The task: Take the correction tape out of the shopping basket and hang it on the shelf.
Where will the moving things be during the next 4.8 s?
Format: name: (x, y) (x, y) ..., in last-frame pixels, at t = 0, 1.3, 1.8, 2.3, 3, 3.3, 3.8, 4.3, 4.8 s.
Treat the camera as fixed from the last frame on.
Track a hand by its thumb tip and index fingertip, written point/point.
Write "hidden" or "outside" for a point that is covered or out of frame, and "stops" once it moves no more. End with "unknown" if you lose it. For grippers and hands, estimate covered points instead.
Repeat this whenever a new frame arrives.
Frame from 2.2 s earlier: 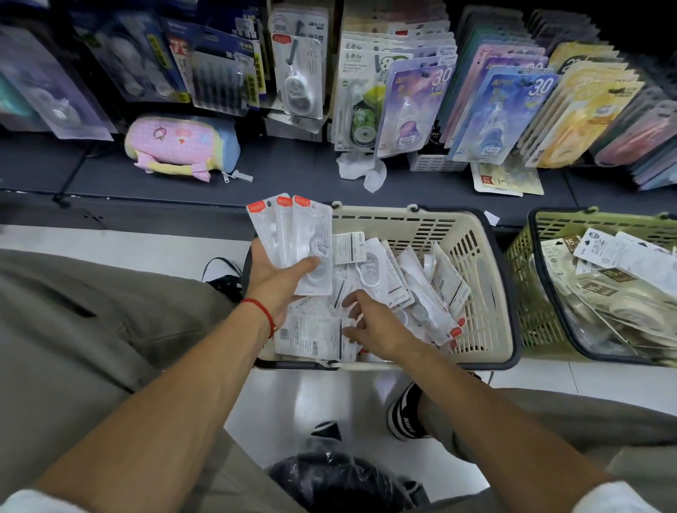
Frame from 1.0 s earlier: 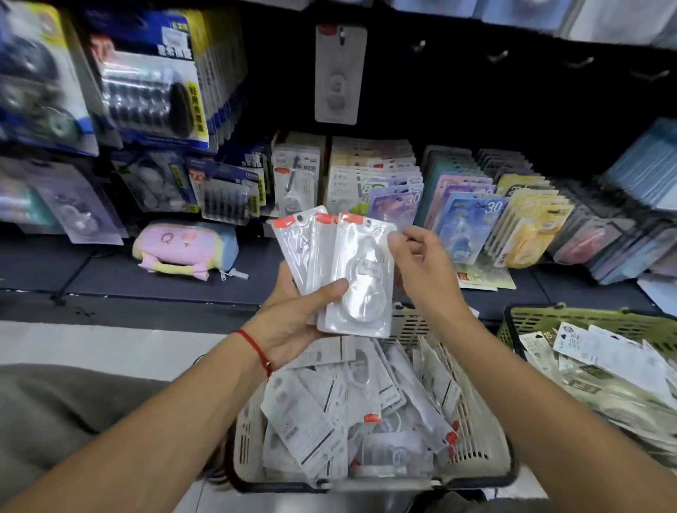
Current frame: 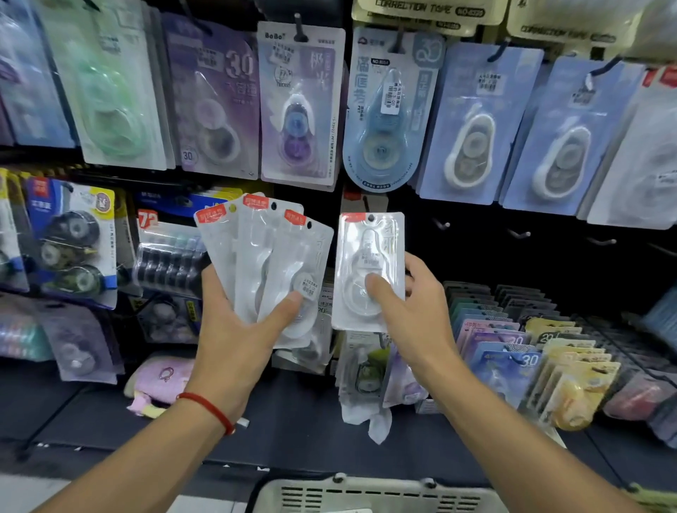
white correction tape pack: (296, 275) (368, 271) (374, 249) (374, 249) hidden hidden hidden hidden hidden
white correction tape pack: (257, 254) (285, 271) (296, 278) (335, 286) (370, 271) (370, 257) hidden hidden hidden
white correction tape pack: (220, 249) (238, 257) (249, 259) (284, 277) (287, 278) (312, 277) (365, 273) (367, 254) (364, 237)
left hand: (297, 296)/(248, 249) (305, 283)/(262, 253) (308, 294)/(276, 261) (333, 303)/(305, 275) (294, 298)/(288, 270) (311, 303)/(294, 275) (337, 324)/(331, 269) (297, 317)/(302, 274) (242, 326)/(243, 271)
right hand: (369, 275)/(380, 249) (375, 278)/(389, 264) (368, 298)/(392, 275) (347, 306)/(349, 297) (383, 274)/(386, 274) (372, 289)/(381, 285) (372, 282)/(376, 277) (367, 314)/(391, 272) (347, 293)/(348, 249)

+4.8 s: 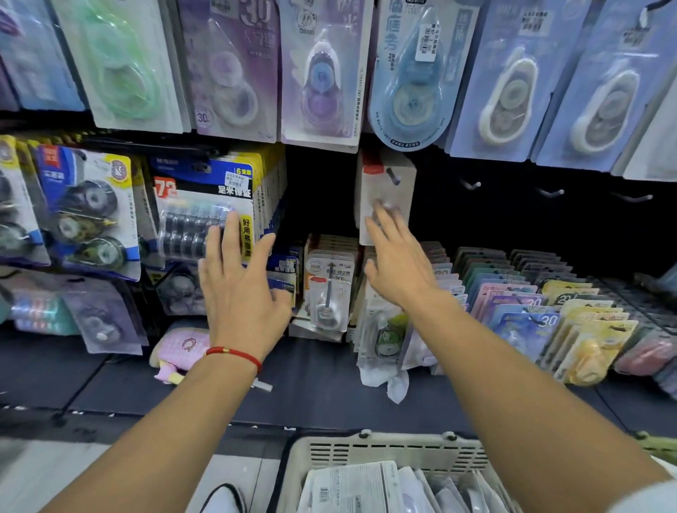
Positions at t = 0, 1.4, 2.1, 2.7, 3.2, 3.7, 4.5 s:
white correction tape pack: (386, 201) (389, 259) stops
white correction tape pack: hidden hidden outside outside (297, 475) (301, 472) (289, 497)
white correction tape pack: hidden hidden outside (392, 493) (324, 480) (326, 480) (307, 498)
left hand: (269, 294)/(267, 238) outside/(345, 499) outside outside/(346, 500) outside/(313, 473) outside/(312, 480) outside/(314, 505)
right hand: (370, 259)/(370, 215) (399, 499)/(375, 484) outside/(409, 470) outside/(418, 496) outside outside outside

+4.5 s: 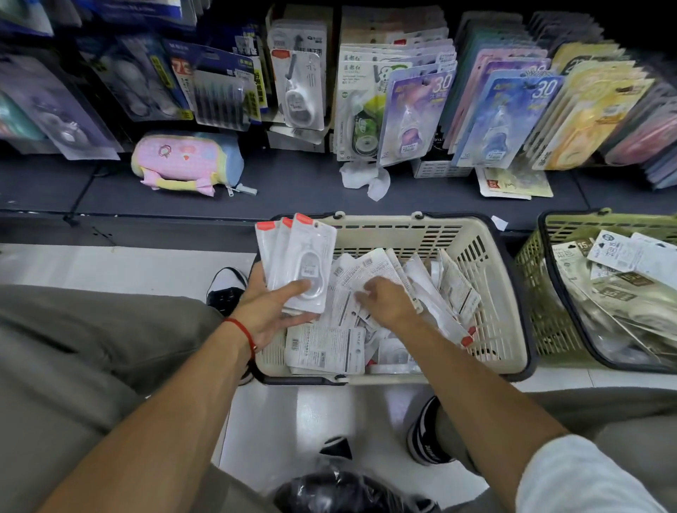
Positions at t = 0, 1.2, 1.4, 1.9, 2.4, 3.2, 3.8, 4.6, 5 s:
white correction tape pack: (267, 252) (292, 258) (279, 253) (250, 229) (280, 147) outside outside outside outside
white correction tape pack: (282, 252) (309, 260) (299, 255) (273, 230) (307, 147) outside outside outside outside
white correction tape pack: (308, 264) (324, 262) (314, 261) (290, 233) (334, 151) outside outside outside outside
white correction tape pack: (376, 275) (348, 280) (343, 272) (320, 245) (349, 163) outside outside outside outside
white correction tape pack: hidden hidden hidden (381, 250) (388, 175) outside outside outside hidden
left hand: (311, 284)/(291, 260) (339, 296)/(316, 261) (328, 287)/(305, 256) (307, 261)/(280, 240) (344, 186)/(317, 156) outside outside outside outside
right hand: (353, 291)/(363, 289) (361, 251)/(359, 258) (386, 274)/(383, 254) (412, 249)/(404, 252) (415, 101)/(414, 135) outside outside outside outside

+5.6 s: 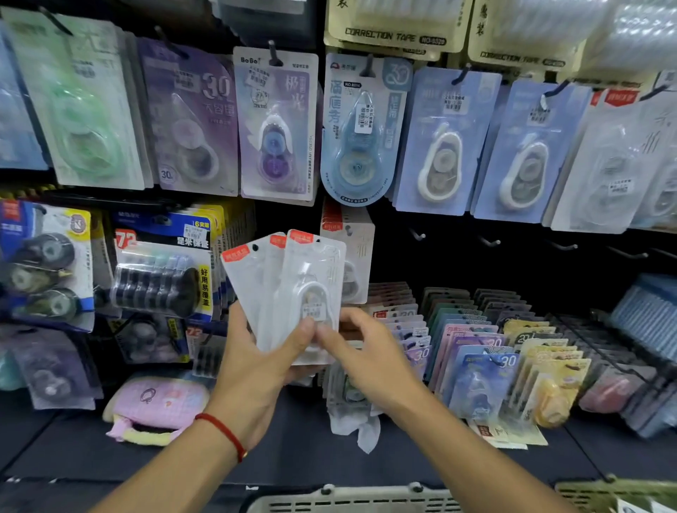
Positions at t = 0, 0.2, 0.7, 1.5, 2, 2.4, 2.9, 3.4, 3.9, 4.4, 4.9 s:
white correction tape pack: (246, 280) (244, 278) (235, 274) (279, 301) (260, 296) (279, 301) (343, 294) (350, 287) (366, 328) stops
white correction tape pack: (273, 286) (282, 287) (281, 291) (351, 285) (345, 273) (343, 269) hidden hidden hidden hidden hidden
white correction tape pack: (311, 296) (328, 286) (352, 284) hidden hidden hidden hidden hidden hidden hidden hidden
beige shopping basket: (360, 501) (360, 501) (360, 501) (360, 501) (360, 501) (360, 501) (360, 501) (360, 501) (360, 501) (360, 501) outside
left hand: (318, 319)/(279, 290) (293, 310)/(276, 284) (276, 302)/(252, 277) (285, 313)/(277, 293) (267, 304)/(259, 287) (286, 313)/(279, 296) (338, 322)/(320, 279) (335, 311)/(316, 274) (320, 364)/(323, 307) outside/(265, 512) outside/(290, 508)
right hand: (319, 321)/(319, 313) (334, 307)/(342, 299) (354, 295)/(365, 292) (357, 297)/(366, 285) (348, 311)/(375, 281) (340, 329)/(329, 288) (354, 312)/(366, 289) (363, 293)/(367, 277) (371, 342)/(351, 292) outside/(508, 503) outside

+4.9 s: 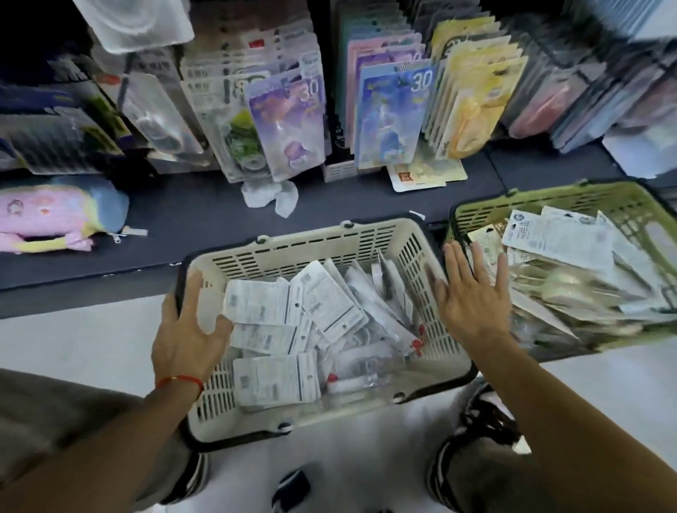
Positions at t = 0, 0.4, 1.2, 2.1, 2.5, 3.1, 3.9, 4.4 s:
white correction tape pack: hidden hidden (455, 266) (340, 282) (356, 261) (363, 279) (333, 269) (288, 280)
white correction tape pack: hidden hidden hidden (426, 293) (450, 288) (386, 313) (360, 289) (306, 278)
white correction tape pack: hidden hidden hidden hidden hidden hidden (436, 298) (337, 292)
white correction tape pack: hidden hidden hidden hidden hidden hidden (389, 352) (389, 336)
beige shopping basket: (323, 330) (355, 318) (374, 316) stops
left hand: (222, 315)/(195, 271) (261, 303)/(235, 265) (366, 315)/(373, 285) (346, 304)/(342, 285) (360, 271)/(356, 266) (387, 343)/(376, 301) (356, 300)/(352, 284) (337, 305)/(319, 286)
right hand: (443, 275)/(453, 242) (471, 268)/(478, 232) (475, 256)/(467, 238) (449, 305)/(443, 290) (476, 283)/(460, 270) (402, 265)/(406, 245) (446, 251)/(437, 250) (386, 332)/(405, 327)

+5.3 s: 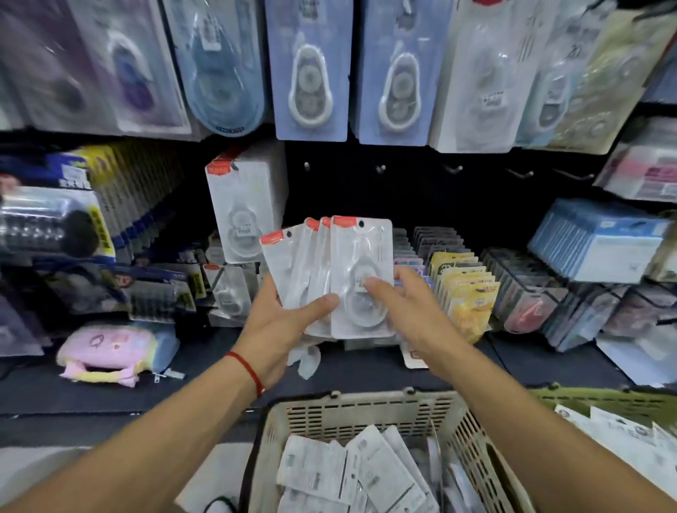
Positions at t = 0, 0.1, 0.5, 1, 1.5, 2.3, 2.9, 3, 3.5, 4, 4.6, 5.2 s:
white correction tape pack: (279, 259) (266, 227) (159, 194) (165, 200) (185, 207) (206, 215) (218, 230) (216, 230) (278, 225) (307, 217) (306, 180) (312, 194)
white correction tape pack: (304, 264) (292, 233) (193, 203) (200, 211) (238, 229) (266, 239) (304, 214) (307, 217) (320, 187) hidden hidden hidden
white correction tape pack: (322, 273) (312, 242) (237, 210) (241, 217) (293, 214) (293, 176) hidden hidden hidden hidden hidden hidden
white correction tape pack: (362, 277) (357, 246) (318, 212) (307, 194) hidden hidden hidden hidden hidden hidden hidden hidden
left hand: (337, 300)/(311, 263) (328, 269)/(294, 228) (237, 230)/(185, 196) (240, 238)/(199, 203) (236, 227)/(217, 208) (260, 239)/(233, 206) (222, 244)/(217, 225) (220, 243)/(211, 224) (271, 256)/(252, 213) (269, 262)/(270, 221) (255, 278)/(257, 223) (255, 298)/(264, 254)
right hand: (365, 276)/(368, 273) (365, 255)/(365, 247) (324, 216)/(327, 204) (313, 228)/(326, 219) (305, 234)/(319, 221) (276, 252)/(282, 249) (319, 215)/(326, 203) (323, 213)/(330, 203) (291, 246)/(298, 237) (317, 231)/(328, 223) (306, 236)/(290, 200) (335, 262)/(318, 229)

